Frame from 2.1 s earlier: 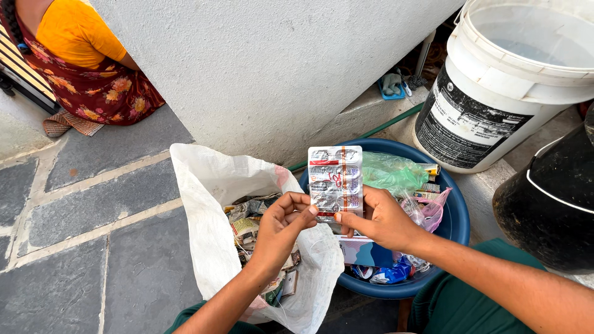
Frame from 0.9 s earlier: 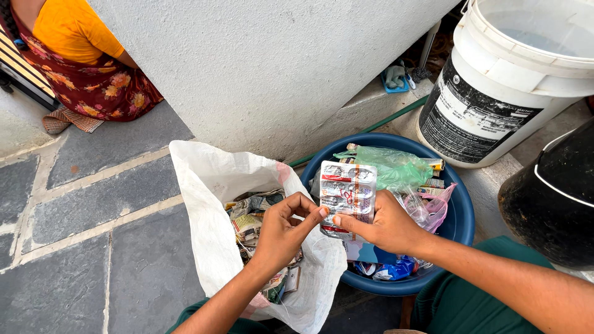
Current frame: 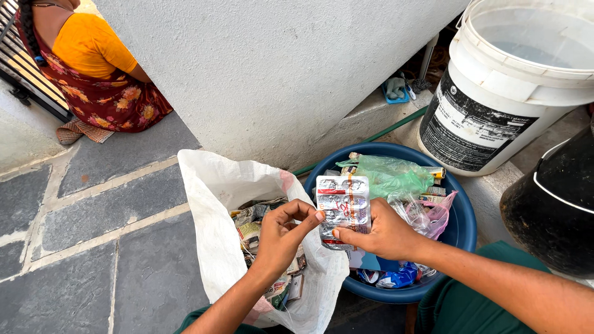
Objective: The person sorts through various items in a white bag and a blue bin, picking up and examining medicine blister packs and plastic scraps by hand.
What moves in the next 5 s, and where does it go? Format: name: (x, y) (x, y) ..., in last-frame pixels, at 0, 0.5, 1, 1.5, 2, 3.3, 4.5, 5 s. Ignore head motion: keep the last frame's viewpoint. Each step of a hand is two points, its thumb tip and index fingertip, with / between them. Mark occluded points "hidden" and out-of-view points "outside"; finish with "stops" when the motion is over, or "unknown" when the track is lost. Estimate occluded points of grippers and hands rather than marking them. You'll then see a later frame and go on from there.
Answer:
silver medicine blister pack with red stripes: (343, 212) (343, 213) (344, 216) (336, 212) (326, 214) (335, 220) (345, 225) (344, 229)
left hand: (320, 215)/(318, 223) (313, 217)/(317, 223) (315, 217)/(318, 222) (312, 215)/(313, 216) (314, 211)/(317, 207) (324, 213)/(325, 207) (333, 215)/(334, 212) (333, 218)/(333, 216)
right hand: (336, 234)/(335, 232) (335, 235)/(334, 229) (338, 239)/(338, 235) (347, 227)/(338, 206) (349, 214)/(347, 207) (337, 206)/(330, 198) (350, 216)/(339, 206) (348, 216)/(344, 211)

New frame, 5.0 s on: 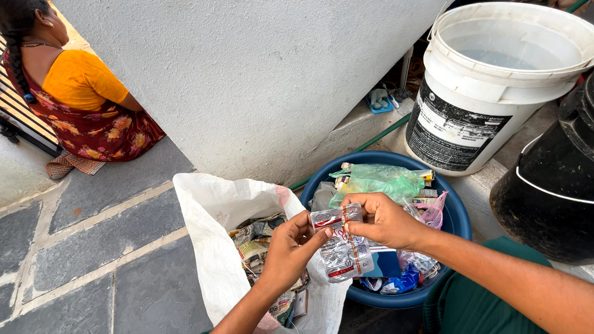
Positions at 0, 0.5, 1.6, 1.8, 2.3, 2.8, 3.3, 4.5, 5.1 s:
silver medicine blister pack with red stripes: (342, 242) (342, 238) (366, 209) (368, 208) (370, 208) (375, 221) (365, 223) (356, 226) (354, 224)
left hand: (330, 232)/(330, 230) (331, 233)/(330, 224) outside/(234, 326) outside/(279, 320) outside (322, 289)/(319, 283) (333, 199)/(333, 191) (328, 214)/(322, 226) (321, 207)/(320, 224)
right hand: (345, 229)/(340, 224) (342, 225)/(336, 219) (363, 192)/(356, 176) (365, 191)/(358, 176) (366, 194)/(359, 179) (371, 205)/(363, 190) (365, 216)/(355, 199) (343, 227)/(348, 211) (340, 225)/(346, 208)

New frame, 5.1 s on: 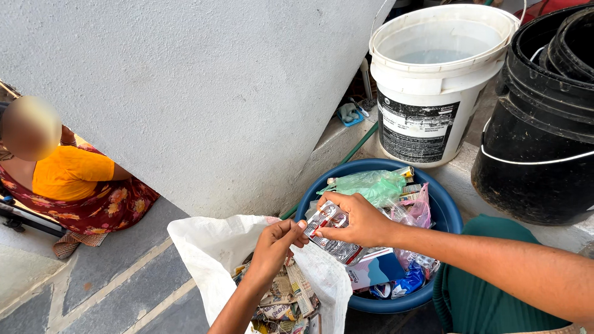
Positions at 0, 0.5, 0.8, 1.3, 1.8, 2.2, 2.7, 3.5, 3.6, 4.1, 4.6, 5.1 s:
silver medicine blister pack with red stripes: (332, 231) (330, 230) (331, 230) (336, 237) (336, 237) (337, 237) (327, 236) (300, 212) (302, 211) (304, 212) (307, 213) (304, 217)
left hand: (300, 223)/(304, 238) (305, 223)/(302, 220) (312, 233)/(300, 220) (310, 234)/(302, 225) (305, 230)/(303, 226) (304, 234)/(309, 225) (313, 237)/(302, 206) (266, 206)/(277, 202) (265, 206)/(277, 202) (267, 208)/(273, 201) (269, 210)/(270, 207) (267, 212)/(270, 211)
right hand: (317, 235)/(320, 218) (318, 229)/(318, 215) (320, 221)/(315, 212) (321, 224)/(316, 217) (320, 225)/(316, 218) (321, 225)/(317, 218) (317, 225)/(311, 218) (326, 216)/(311, 201) (326, 216)/(312, 202) (327, 214)/(314, 200) (330, 215)/(316, 203) (329, 217)/(316, 205)

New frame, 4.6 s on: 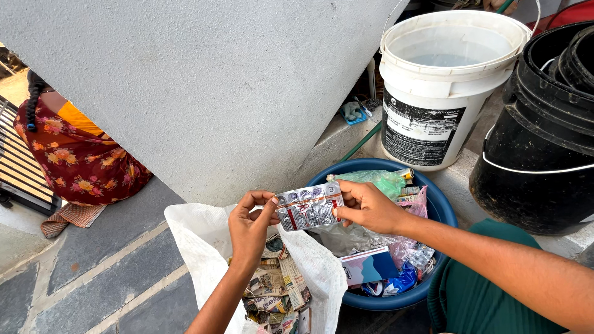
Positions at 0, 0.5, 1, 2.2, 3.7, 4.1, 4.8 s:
silver medicine blister pack with red stripes: (311, 207) (308, 210) (308, 216) (311, 189) (310, 250) (315, 263) (299, 249)
left hand: (273, 201)/(274, 198) (270, 203)/(273, 202) (285, 207)/(291, 204) (280, 201)/(283, 189) (305, 227)/(303, 211) (309, 237)/(306, 220) (302, 266)/(294, 244)
right hand: (334, 210)/(321, 197) (334, 213)/(320, 200) (331, 218)/(317, 206) (332, 197)/(325, 182) (318, 234)/(313, 224) (322, 241)/(326, 236) (304, 225)/(306, 223)

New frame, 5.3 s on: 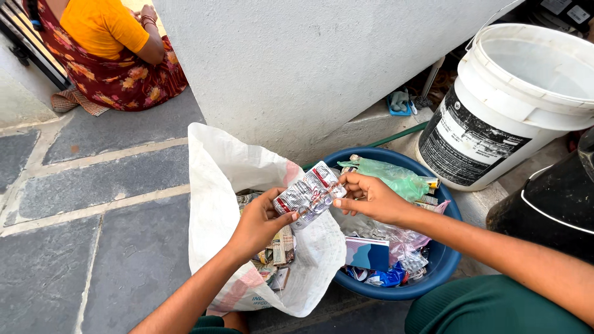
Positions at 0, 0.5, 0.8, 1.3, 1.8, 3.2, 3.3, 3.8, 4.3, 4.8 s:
silver medicine blister pack with red stripes: (310, 194) (327, 195) (340, 195) (343, 181) (347, 186) (348, 184) (350, 183) (353, 187) (347, 205) (348, 212)
left hand: (297, 216)/(296, 197) (303, 205)/(306, 194) (316, 211)/(320, 195) (324, 209)/(323, 187) (324, 214)/(326, 190) (329, 212)/(331, 188) (327, 212)/(331, 189) (328, 212)/(331, 188) (327, 210)/(338, 188) (331, 207)/(335, 179)
right hand: (336, 202)/(331, 191) (347, 196)/(339, 192) (359, 193)/(361, 168) (339, 230)/(331, 201) (339, 233)/(333, 205) (337, 209)/(337, 200) (335, 211)/(336, 201) (334, 210)/(334, 201) (351, 199)/(345, 188) (352, 209)/(345, 204)

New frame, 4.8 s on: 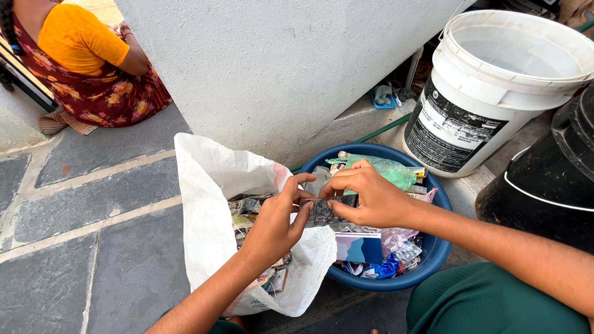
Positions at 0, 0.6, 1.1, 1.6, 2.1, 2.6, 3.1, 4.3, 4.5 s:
silver medicine blister pack with red stripes: (329, 210) (335, 212) (333, 207) (333, 208) (328, 205) (326, 206) (325, 208) (319, 192) (323, 197)
left hand: (312, 207)/(314, 179) (316, 202)/(314, 175) (316, 199)/(311, 172) (315, 200)/(311, 172) (311, 198)/(307, 174) (316, 200)/(312, 180) (315, 201)/(312, 185) (306, 195)/(305, 192) (311, 198)/(311, 193)
right hand: (333, 207)/(326, 202) (331, 202)/(330, 199) (327, 197)/(329, 194) (325, 200)/(327, 196) (330, 200)/(324, 193) (328, 203)/(324, 196) (329, 204)/(323, 196) (334, 189)/(327, 158) (335, 193)/(324, 165)

